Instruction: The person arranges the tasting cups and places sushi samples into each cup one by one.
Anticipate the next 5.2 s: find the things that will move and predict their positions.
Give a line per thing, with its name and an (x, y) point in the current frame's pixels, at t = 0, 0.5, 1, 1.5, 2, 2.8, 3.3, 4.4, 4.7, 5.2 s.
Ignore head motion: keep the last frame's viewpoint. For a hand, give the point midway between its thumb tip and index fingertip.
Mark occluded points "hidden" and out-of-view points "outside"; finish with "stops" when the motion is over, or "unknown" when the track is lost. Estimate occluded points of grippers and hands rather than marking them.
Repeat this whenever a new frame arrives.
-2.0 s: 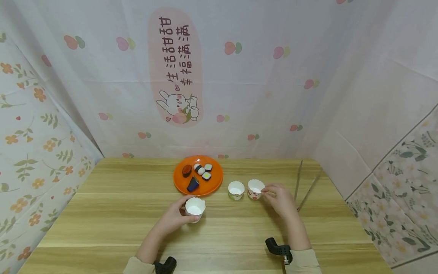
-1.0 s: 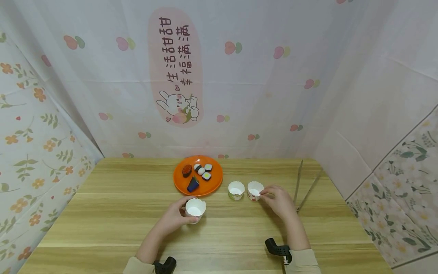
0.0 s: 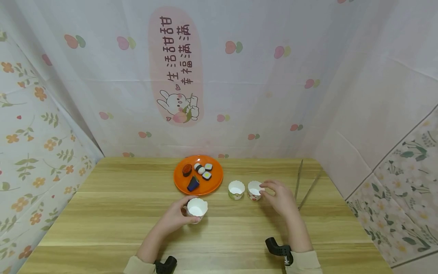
green paper cup: (197, 208) (198, 208) (198, 208) (199, 208) (201, 211) (204, 213) (204, 213) (205, 212) (206, 210) (211, 206)
right hand: (262, 190) (255, 189) (242, 195) (233, 201) (224, 208) (215, 216) (216, 219) (217, 217) (218, 215) (223, 211)

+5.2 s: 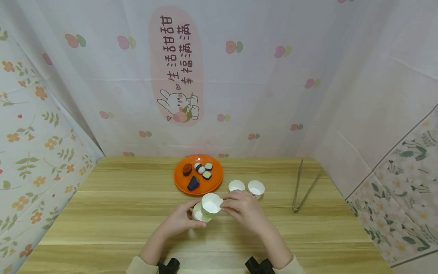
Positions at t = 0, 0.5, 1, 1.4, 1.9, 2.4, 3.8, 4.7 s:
green paper cup: (211, 205) (218, 199) (227, 193) (233, 190) (240, 186) (251, 184) (269, 181) (276, 183)
right hand: (223, 210) (231, 205) (238, 200) (244, 197) (252, 195) (262, 191) (280, 189) (285, 190)

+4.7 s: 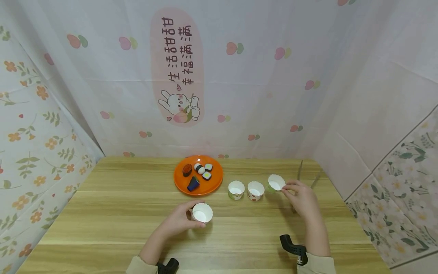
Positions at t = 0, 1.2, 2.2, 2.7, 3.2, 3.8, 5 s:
right hand: (285, 191) (285, 195) (283, 196) (284, 194) (282, 191) (272, 188) (240, 204)

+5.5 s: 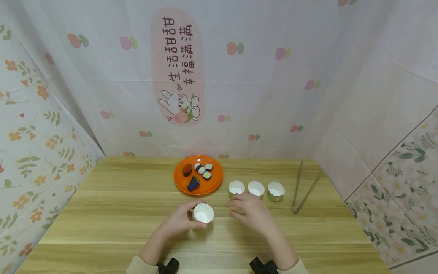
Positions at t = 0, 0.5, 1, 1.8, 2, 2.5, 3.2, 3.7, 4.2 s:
white paper cup with pink pattern: (203, 214) (204, 214) (205, 215) (205, 216) (205, 216) (206, 215) (206, 214) (209, 212) (218, 208)
right hand: (230, 211) (220, 220) (217, 224) (215, 226) (215, 226) (216, 225) (216, 222) (220, 218) (229, 215)

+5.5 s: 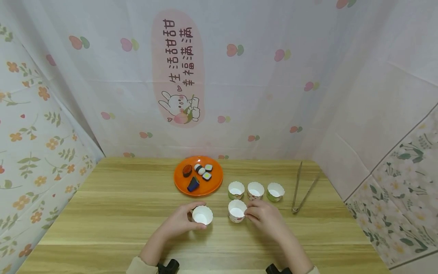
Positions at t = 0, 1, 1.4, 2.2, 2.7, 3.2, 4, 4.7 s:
white paper cup with small print: (202, 216) (203, 217) (203, 216) (205, 218) (206, 219) (209, 221) (211, 222) (212, 224)
left hand: (208, 216) (209, 217) (209, 216) (211, 218) (213, 219) (215, 221) (218, 223) (219, 225)
right hand: (248, 217) (248, 218) (248, 216) (239, 219) (231, 222) (226, 226) (225, 230) (224, 232)

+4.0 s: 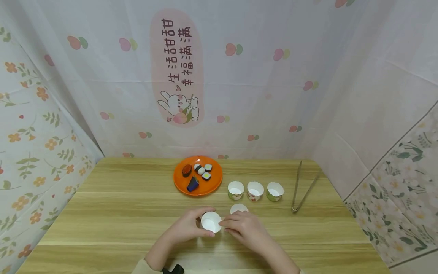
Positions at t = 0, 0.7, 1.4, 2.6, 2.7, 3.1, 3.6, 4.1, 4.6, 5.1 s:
white paper cup with small print: (211, 222) (212, 224) (213, 223) (223, 213) (225, 212) (237, 209) (250, 206) (259, 204) (263, 206) (263, 211)
left hand: (218, 223) (219, 225) (219, 224) (213, 215) (211, 213) (204, 206) (189, 194) (178, 187) stops
right hand: (224, 230) (224, 232) (225, 231) (234, 220) (236, 219) (248, 215) (262, 212) (271, 212) (275, 213) (275, 218)

